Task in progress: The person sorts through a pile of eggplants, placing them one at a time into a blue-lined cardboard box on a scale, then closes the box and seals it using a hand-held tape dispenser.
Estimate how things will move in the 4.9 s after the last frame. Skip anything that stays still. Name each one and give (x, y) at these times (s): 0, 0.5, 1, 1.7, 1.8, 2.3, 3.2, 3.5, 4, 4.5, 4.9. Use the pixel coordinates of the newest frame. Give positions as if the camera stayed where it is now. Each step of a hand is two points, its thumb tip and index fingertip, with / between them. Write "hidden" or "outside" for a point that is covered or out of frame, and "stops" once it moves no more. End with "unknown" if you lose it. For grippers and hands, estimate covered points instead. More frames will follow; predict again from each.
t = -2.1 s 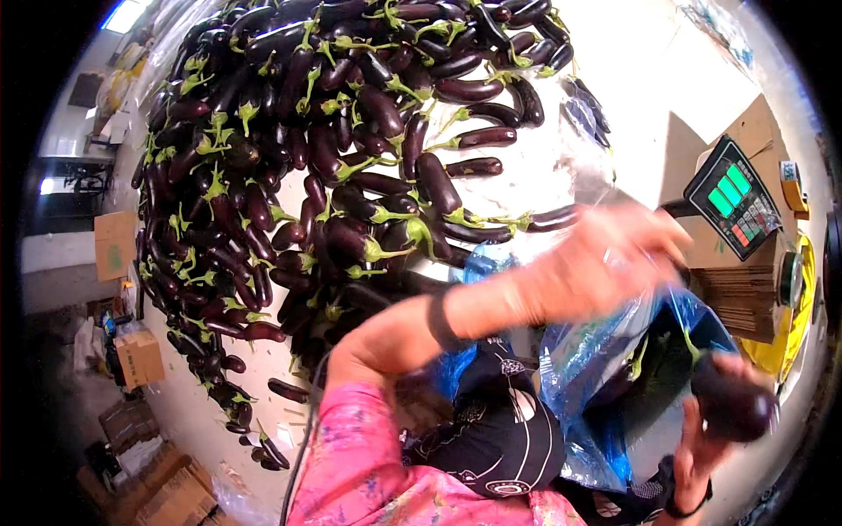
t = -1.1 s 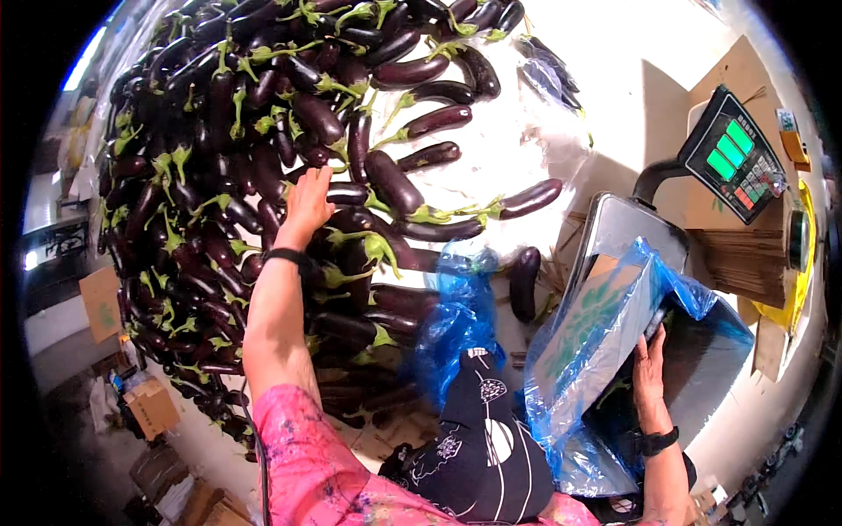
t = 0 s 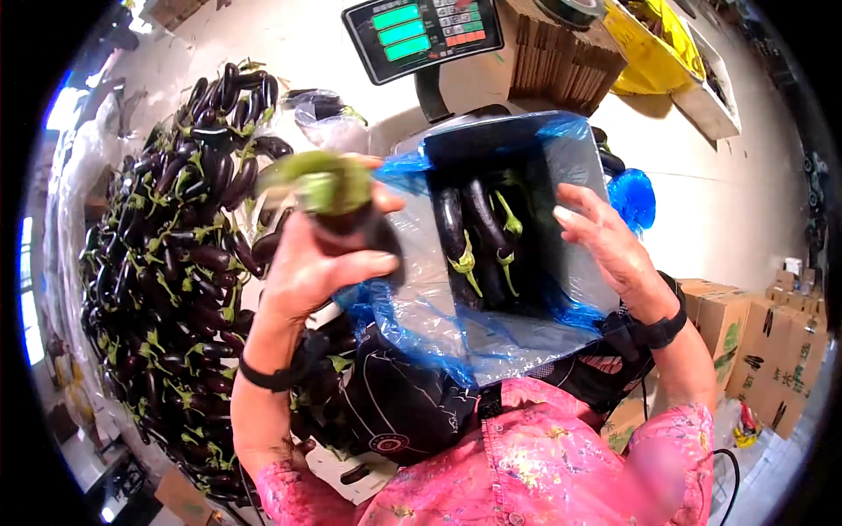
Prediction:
plump purple eggplant: (358, 230) (513, 223) (507, 215) (509, 206) stops
long dark eggplant: hidden hidden hidden hidden hidden hidden (416, 275) (507, 275) (538, 256) (535, 264) (535, 264)
left hand: (393, 264)/(374, 172) (514, 221)/(532, 211) (514, 244)/(526, 226) (317, 330)/(316, 322) (307, 332)/(305, 323) (270, 324)/(256, 311) (377, 245)/(360, 185) (518, 226)/(496, 204) (525, 214)/(504, 194) (253, 334)/(251, 326) (287, 313)/(283, 307)
right hand: (562, 211)/(557, 188) (596, 194)/(577, 173) (578, 220)/(557, 197) (534, 258)/(519, 234) (529, 259)/(517, 236) (530, 243)/(527, 230) (587, 203)/(570, 181) (612, 200)/(591, 176) (569, 227)/(565, 201) (551, 254)/(540, 232) (555, 251)/(541, 231)

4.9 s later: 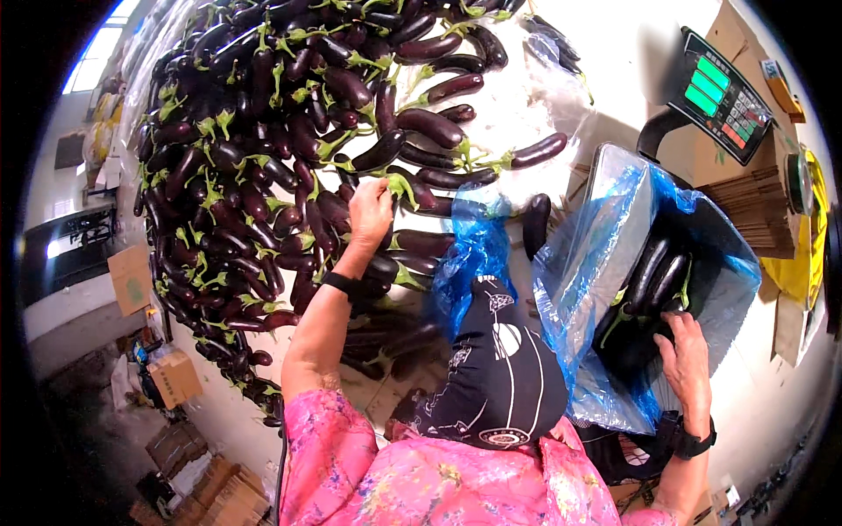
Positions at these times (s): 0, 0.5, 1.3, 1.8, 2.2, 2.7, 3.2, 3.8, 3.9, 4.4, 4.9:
long purple eggplant: hidden hidden (439, 180) (652, 309) (631, 328) stops
thick curved eggplant: (535, 224) (535, 224) (535, 224) (535, 224) (535, 224) (535, 224) (535, 224) (562, 232) (560, 240) (561, 239) (549, 228)
left hand: (387, 193)/(387, 183) (516, 243)/(519, 233) (438, 168)/(420, 153) (661, 284)/(650, 237) (649, 296)/(644, 279) (524, 207)/(524, 198) (569, 232)/(559, 204) (575, 211)/(579, 199) (577, 222)/(583, 211) (587, 226)/(590, 231) (563, 207)/(568, 207)
right hand: (664, 341)/(668, 317) (664, 338)/(668, 315) (658, 341)/(663, 317) (666, 336)/(672, 330) (635, 339)/(644, 311) (651, 346)/(652, 314) (657, 343)/(657, 314) (657, 346)/(657, 317) (657, 346)/(656, 316) (661, 346)/(659, 319) (662, 348)/(660, 322)

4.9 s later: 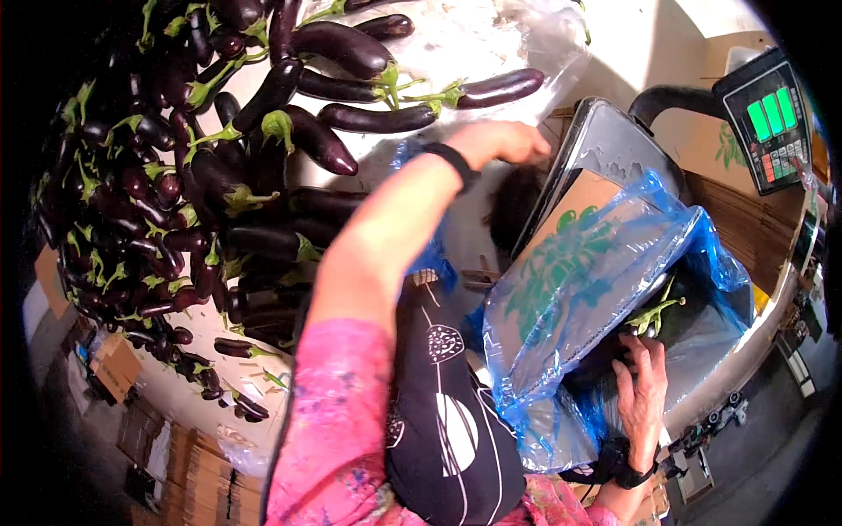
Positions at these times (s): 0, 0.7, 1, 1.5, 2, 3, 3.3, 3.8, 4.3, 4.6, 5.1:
thick curved eggplant: (513, 208) (475, 158) (454, 147) (735, 484) (735, 408) (355, 113) (347, 155) stops
fat dark eggplant with straight stem: hidden hidden hidden hidden hidden hidden (279, 220) (279, 220) (258, 233) (265, 239) (284, 254)
left hand: (525, 161)/(531, 160) (463, 184)/(474, 152) (385, 94)/(465, 91) (723, 450)/(734, 282) (729, 365)/(749, 309) (350, 134)/(338, 91) (432, 235)/(440, 213) (367, 212)/(374, 179) (321, 250)/(318, 245) (296, 212)/(279, 185) (206, 126)/(209, 105)
right hand: (623, 367)/(627, 340) (619, 367)/(626, 335) (614, 367)/(625, 334) (601, 349)/(614, 318) (585, 348)/(597, 314) (611, 368)/(625, 333) (621, 356)/(629, 329) (619, 357)/(628, 333) (618, 358)/(627, 331) (620, 354)/(629, 329) (624, 350)/(631, 331)

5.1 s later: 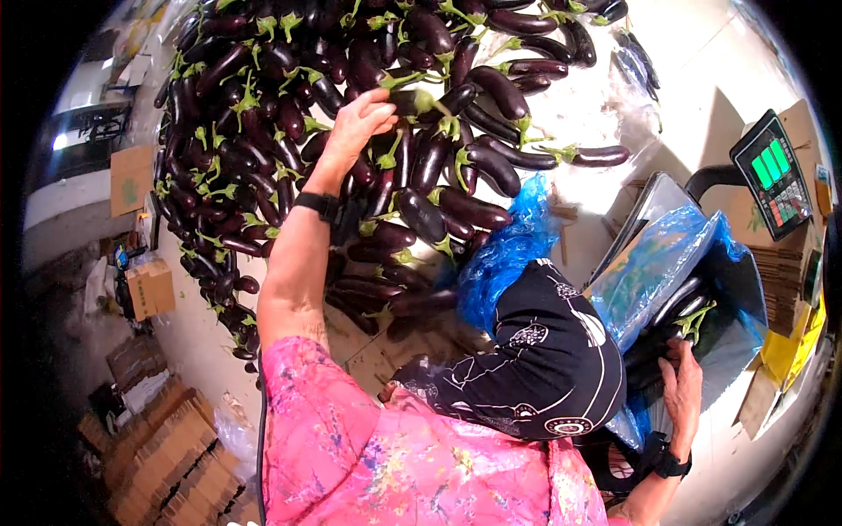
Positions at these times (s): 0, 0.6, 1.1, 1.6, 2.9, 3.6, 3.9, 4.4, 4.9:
long purple eggplant with hooked stem: hidden hidden hidden hidden (346, 262) (372, 251) (368, 289) hidden hidden
left hand: (389, 108)/(387, 97) (391, 213)/(395, 219) (358, 229)/(343, 213) (361, 262)/(350, 247) (336, 244)/(354, 248) (365, 233)/(377, 222) (349, 237)/(344, 223) (412, 195)/(396, 181) (386, 186)/(385, 186)
right hand: (666, 361)/(672, 345) (668, 358)/(674, 342) (673, 354)/(678, 341) (683, 348)/(687, 339) (677, 359)/(680, 355) (665, 358)/(669, 347) (668, 356)/(672, 350) (668, 356)/(672, 353) (657, 345)/(664, 342)

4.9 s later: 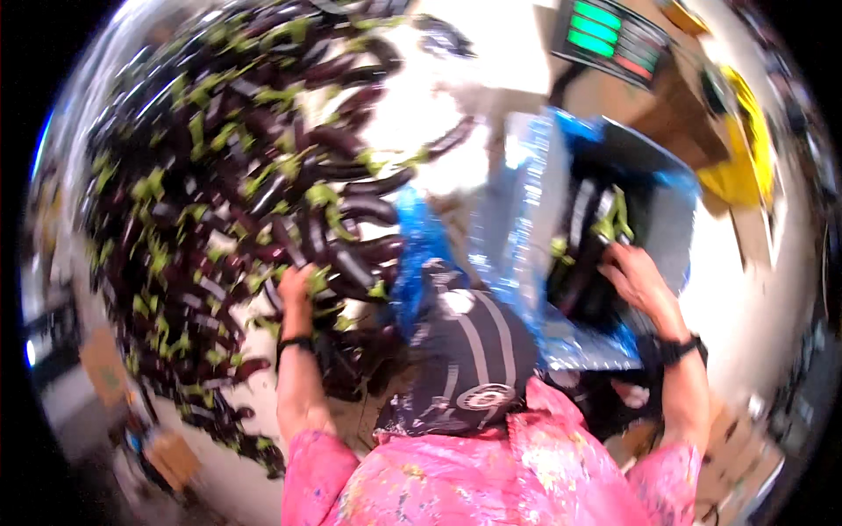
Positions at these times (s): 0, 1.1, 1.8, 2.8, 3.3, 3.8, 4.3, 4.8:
long purple eggplant with hooked stem: hidden (570, 260) (570, 270) (572, 269) (573, 268) (552, 275) (632, 258) (696, 282)
fat dark eggplant with straight stem: (350, 266) (350, 266) (350, 266) (323, 270) (367, 245) (427, 197) (515, 102) (590, 292)
left hand: (308, 266)/(308, 266) (570, 241)/(580, 234) (336, 229)/(337, 219) (329, 284)/(305, 255) (361, 275)/(356, 225) (398, 225)/(407, 163) (474, 153)/(459, 49) (567, 284)/(598, 291)
right hand: (605, 268)/(611, 261) (593, 268)/(598, 243) (591, 336)/(595, 331) (616, 281)/(619, 274) (594, 243)/(601, 223) (551, 258)/(553, 236) (680, 198)/(651, 192) (741, 209)/(708, 205)

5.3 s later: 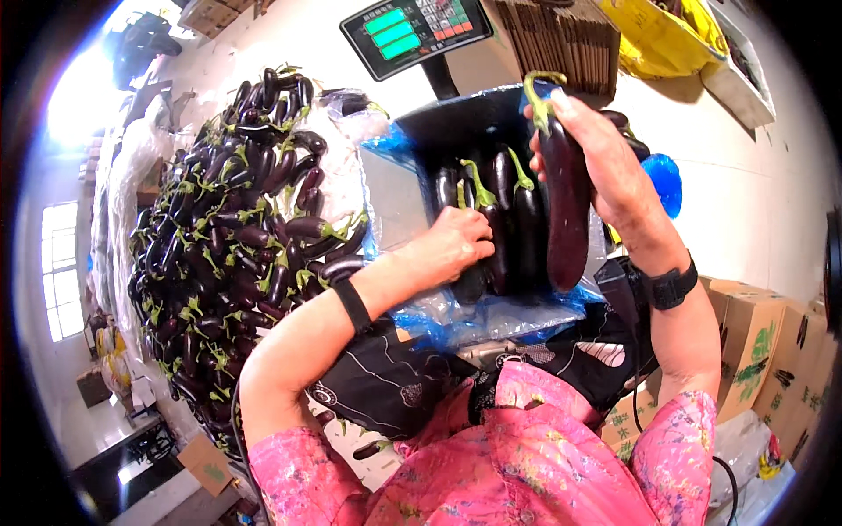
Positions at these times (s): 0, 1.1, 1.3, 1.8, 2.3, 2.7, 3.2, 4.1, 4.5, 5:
long purple eggplant with hooked stem: (566, 200) (508, 227) (391, 173) (400, 184) (407, 178) (427, 220) (470, 258) (470, 249) stops
fat dark eggplant with straight stem: (467, 270) (455, 258) (451, 254) (451, 254) (468, 268) (476, 233) (540, 211) (456, 156) (450, 144) (365, 163)
left hand: (472, 262)/(488, 251) (498, 248)/(488, 181) (391, 174)/(392, 132) (394, 179)/(395, 132) (411, 177)/(399, 132) (430, 219)/(408, 167) (470, 245)/(448, 189) (459, 187)/(468, 128) (434, 168)/(469, 122) (385, 175)/(360, 132)
right hand: (559, 97)/(527, 116) (515, 187)/(502, 171) (528, 180)/(517, 161) (528, 157)/(521, 145) (457, 240)/(461, 225) (525, 134)/(524, 150) (560, 125)/(566, 131) (513, 160)/(520, 162) (546, 163)/(548, 154) (520, 173)/(523, 150)

